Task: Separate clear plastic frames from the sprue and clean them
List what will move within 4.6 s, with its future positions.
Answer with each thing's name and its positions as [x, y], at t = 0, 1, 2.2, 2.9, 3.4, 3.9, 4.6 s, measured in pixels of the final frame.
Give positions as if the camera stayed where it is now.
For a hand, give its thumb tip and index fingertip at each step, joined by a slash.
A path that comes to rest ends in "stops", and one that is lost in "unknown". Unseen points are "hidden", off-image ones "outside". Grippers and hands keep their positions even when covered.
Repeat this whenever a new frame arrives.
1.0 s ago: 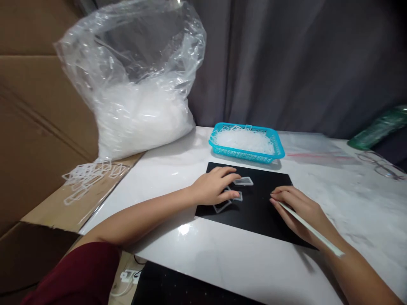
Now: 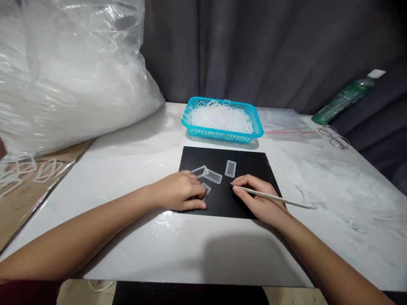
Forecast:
white craft knife: [272, 197] [245, 187] [260, 222] [281, 220] [312, 167] [267, 186] [252, 188]
clear rectangular plastic frame: [205, 190] [210, 193] [208, 193] [217, 185] [215, 195] [213, 205] [208, 191]
left hand: [204, 207]/[198, 200] [201, 211]/[210, 207] [209, 212]/[203, 206] [211, 193]/[204, 204] [215, 204]/[205, 204] [214, 205]/[219, 198] [206, 181]/[205, 176]
right hand: [235, 186]/[234, 188] [218, 202]/[219, 203] [223, 205]/[222, 210] [236, 182]/[233, 184] [291, 165]/[297, 169] [233, 194]/[234, 194] [226, 193]/[228, 196]

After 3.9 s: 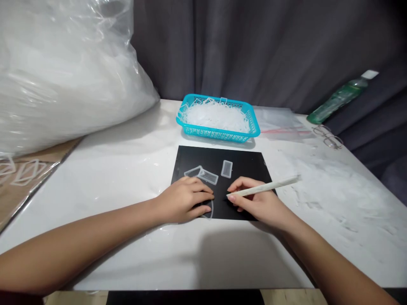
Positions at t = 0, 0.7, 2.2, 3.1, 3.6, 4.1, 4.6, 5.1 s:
white craft knife: [264, 187] [249, 190] [274, 225] [319, 164] [276, 192] [276, 199] [272, 202] [267, 198]
clear rectangular plastic frame: [209, 208] [204, 192] [208, 191] [196, 183] [202, 181] [202, 186] [197, 168] [202, 155]
clear rectangular plastic frame: [226, 169] [226, 169] [226, 169] [226, 169] [226, 169] [226, 169] [226, 169] [226, 188]
left hand: [210, 208]/[215, 199] [202, 183]/[200, 178] [212, 200]/[212, 202] [193, 166]/[197, 177] [187, 160]/[202, 178] [188, 160]/[196, 181] [190, 152]/[197, 173] [205, 177]/[206, 175]
right hand: [229, 196]/[230, 196] [222, 196]/[224, 198] [225, 204]/[222, 206] [301, 164]/[308, 167] [256, 176]/[256, 178] [252, 180]/[251, 180] [243, 181]/[241, 181] [233, 204]/[230, 206]

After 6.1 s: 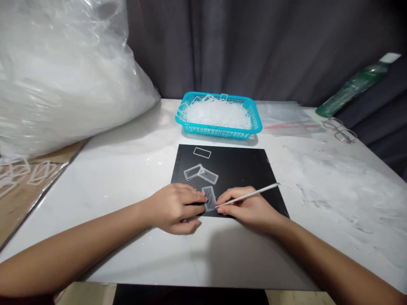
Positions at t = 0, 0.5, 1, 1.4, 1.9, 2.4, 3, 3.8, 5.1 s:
white craft knife: [248, 196] [246, 199] [251, 202] [279, 179] [261, 193] [248, 199] [251, 205] [329, 169] [276, 214]
clear rectangular plastic frame: [209, 198] [210, 199] [211, 199] [215, 205] [208, 208] [207, 199] [208, 198] [200, 198] [211, 201]
left hand: [199, 223]/[209, 214] [208, 212]/[213, 182] [209, 210]/[211, 176] [215, 210]/[217, 211] [204, 221]/[215, 204] [194, 230]/[208, 217] [193, 233]/[211, 212] [196, 233]/[211, 211] [211, 218]/[198, 205]
right hand: [218, 209]/[217, 209] [215, 211]/[214, 211] [221, 210]/[222, 213] [241, 182]/[244, 181] [223, 205]/[229, 205] [214, 207]/[216, 210] [217, 209]/[217, 214] [297, 156]/[298, 156] [226, 199]/[228, 204]

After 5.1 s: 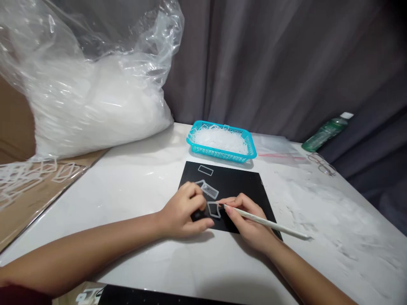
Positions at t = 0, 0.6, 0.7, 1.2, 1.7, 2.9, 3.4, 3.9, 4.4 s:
white craft knife: [267, 223] [270, 233] [293, 201] [286, 200] [257, 214] [246, 217] [287, 209] [295, 202] [254, 203]
clear rectangular plastic frame: [214, 210] [219, 205] [214, 203] [191, 170] stops
clear rectangular plastic frame: [210, 191] [210, 191] [210, 191] [210, 191] [211, 212] [210, 213] [223, 211] [213, 215] [215, 206]
left hand: [214, 221]/[203, 212] [208, 211]/[200, 222] [203, 202]/[194, 213] [200, 183]/[199, 189] [207, 203]/[208, 208] [210, 224]/[215, 192] [210, 224]/[215, 190] [210, 227]/[212, 223] [208, 209]/[209, 213]
right hand: [227, 209]/[228, 213] [246, 198]/[242, 198] [275, 185]/[273, 185] [259, 189]/[260, 192] [226, 220]/[229, 221] [219, 226]/[220, 229] [264, 182]/[260, 181] [252, 194]/[255, 195] [228, 199]/[233, 205]

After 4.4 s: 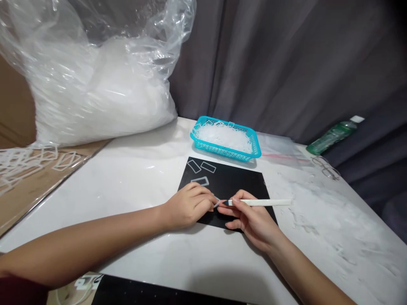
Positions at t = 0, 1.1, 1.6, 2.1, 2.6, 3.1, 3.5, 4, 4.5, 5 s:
white craft knife: [258, 202] [263, 251] [326, 198] [273, 213] [280, 218] [280, 215] [270, 194] [277, 206] [250, 210] [250, 212]
clear rectangular plastic frame: [218, 203] [222, 204] [199, 182] [208, 185] [209, 189] [199, 165] [197, 168] stops
clear rectangular plastic frame: [200, 182] [200, 182] [200, 182] [200, 182] [200, 182] [200, 182] [200, 182] [216, 205] stops
left hand: [210, 206]/[211, 211] [216, 208]/[212, 213] [196, 180]/[199, 185] [191, 166]/[209, 186] [189, 169]/[209, 187] [202, 168]/[209, 170] [198, 176]/[197, 174] [213, 200]/[213, 204] [206, 222]/[208, 223] [203, 225]/[213, 226]
right hand: [231, 197]/[236, 203] [224, 221]/[219, 223] [308, 195]/[318, 203] [255, 198]/[257, 201] [255, 198]/[256, 200] [254, 198]/[253, 199] [240, 190]/[246, 199] [239, 197]/[242, 202] [220, 215]/[223, 219] [219, 218]/[222, 221]

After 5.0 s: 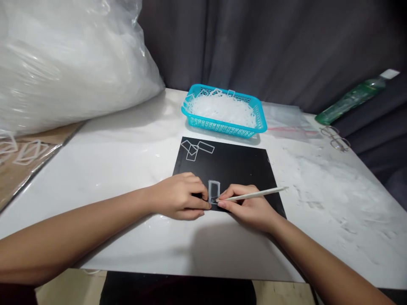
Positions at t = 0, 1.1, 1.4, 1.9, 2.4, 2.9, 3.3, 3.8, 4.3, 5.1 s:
white craft knife: [253, 195] [304, 203] [350, 221] [341, 257] [283, 206] [263, 202] [243, 174] [248, 180] [260, 226] [322, 176]
clear rectangular plastic frame: [214, 191] [234, 177] [256, 183] [248, 214] [220, 210] [211, 184] [211, 184] [212, 183] [212, 183] [239, 176]
thin plastic trim strip: hidden [205, 161] [168, 145] [215, 163] [268, 183] stops
left hand: [202, 212]/[212, 212] [188, 144]/[188, 154] [175, 131]/[174, 141] [251, 149]/[253, 151] [207, 226]/[221, 208] [202, 196]/[213, 187] [200, 213]/[211, 197] [200, 215]/[213, 196] [203, 213]/[216, 196] [208, 202]/[217, 179]
right hand: [219, 203]/[222, 205] [248, 181]/[265, 182] [279, 188]/[290, 188] [269, 213]/[292, 213] [253, 183]/[237, 177] [225, 199]/[220, 191] [217, 186]/[215, 193] [219, 191]/[215, 196] [221, 198]/[210, 198] [261, 167]/[254, 168]

